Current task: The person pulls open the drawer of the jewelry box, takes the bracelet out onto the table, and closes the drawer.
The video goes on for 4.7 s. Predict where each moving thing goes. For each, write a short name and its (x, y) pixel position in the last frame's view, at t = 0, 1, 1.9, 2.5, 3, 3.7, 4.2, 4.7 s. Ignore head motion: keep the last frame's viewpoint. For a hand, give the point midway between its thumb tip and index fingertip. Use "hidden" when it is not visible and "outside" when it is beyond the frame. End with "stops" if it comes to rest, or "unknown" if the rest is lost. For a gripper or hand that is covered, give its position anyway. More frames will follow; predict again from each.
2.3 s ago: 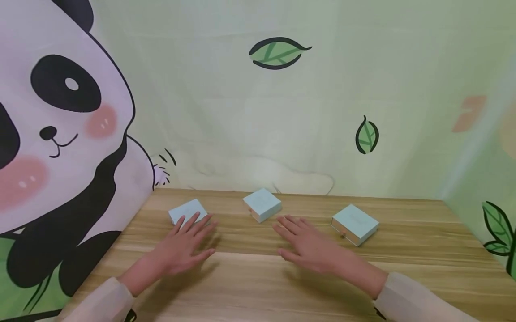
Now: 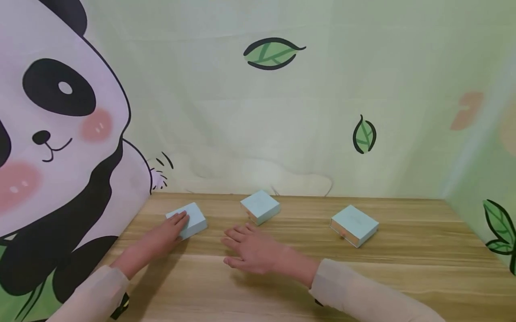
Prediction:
light blue jewelry box: (189, 219) (188, 224) (192, 222) (198, 223) (197, 219) (192, 220) (203, 234) (203, 233)
left hand: (189, 222) (185, 224) (195, 223) (200, 216) (206, 215) (200, 216) (210, 230) (210, 230)
right hand: (223, 241) (225, 243) (227, 243) (230, 238) (226, 235) (224, 236) (225, 234) (218, 229)

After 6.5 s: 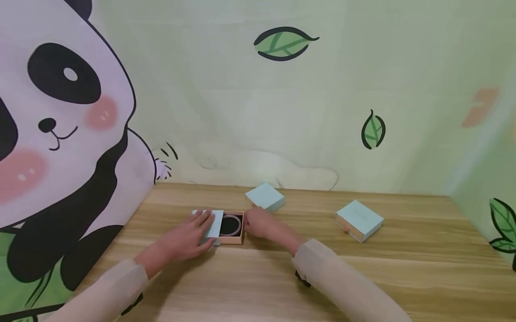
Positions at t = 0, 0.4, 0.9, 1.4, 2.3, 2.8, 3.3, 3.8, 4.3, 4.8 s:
pale purple bangle bracelet: (230, 224) (230, 224) (230, 224) (230, 224) (228, 225) (228, 225) (228, 223) (225, 230) (221, 259) (223, 266)

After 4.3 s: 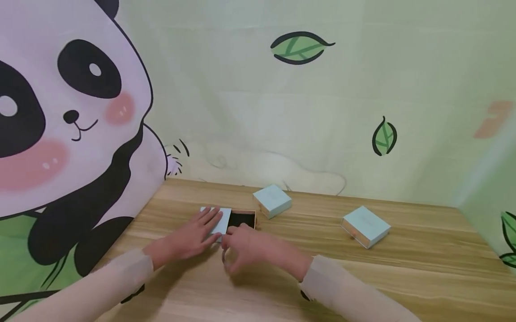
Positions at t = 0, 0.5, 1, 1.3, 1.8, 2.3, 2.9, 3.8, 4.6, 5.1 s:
right hand: (228, 251) (227, 259) (227, 260) (233, 256) (225, 254) (250, 230) (253, 230) (234, 227) (230, 232) (238, 226)

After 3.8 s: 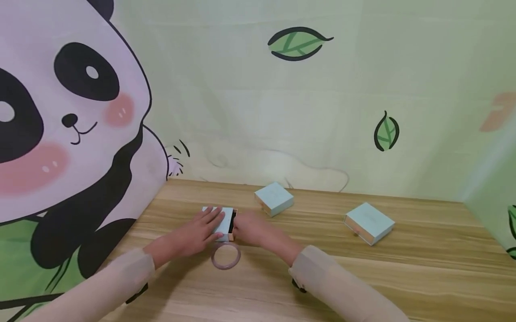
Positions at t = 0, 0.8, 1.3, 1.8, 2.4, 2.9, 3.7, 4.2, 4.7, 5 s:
light blue jewelry box: (219, 223) (219, 220) (220, 220) (221, 219) (220, 219) (217, 217) (218, 218) (206, 207) (207, 202) (207, 201)
left hand: (223, 219) (226, 218) (226, 217) (225, 217) (224, 218) (221, 223) (223, 227) (210, 213) (207, 209) (209, 209)
right hand: (236, 227) (232, 231) (240, 225) (255, 221) (279, 224) (297, 224) (302, 231) (297, 233) (294, 231) (292, 230)

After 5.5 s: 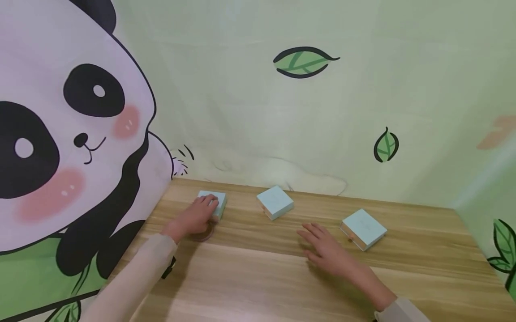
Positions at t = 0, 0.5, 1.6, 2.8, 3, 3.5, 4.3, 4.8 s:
light blue jewelry box: (275, 202) (275, 202) (277, 207) (273, 212) (269, 212) (263, 217) (257, 212) (259, 212)
left hand: (214, 208) (247, 208) (274, 210) (284, 214) (278, 216) (266, 223) (267, 214) (262, 208)
right hand: (295, 235) (297, 234) (294, 225) (294, 219) (291, 221) (290, 223) stops

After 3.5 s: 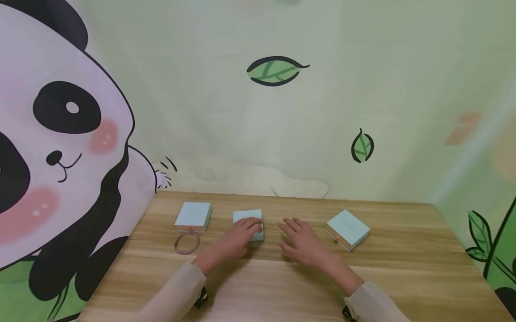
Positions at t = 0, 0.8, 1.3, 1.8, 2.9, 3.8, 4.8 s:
left hand: (252, 229) (253, 220) (248, 215) (250, 220) stops
right hand: (275, 227) (276, 229) (273, 230) (272, 230) (258, 219) (269, 219) (283, 219)

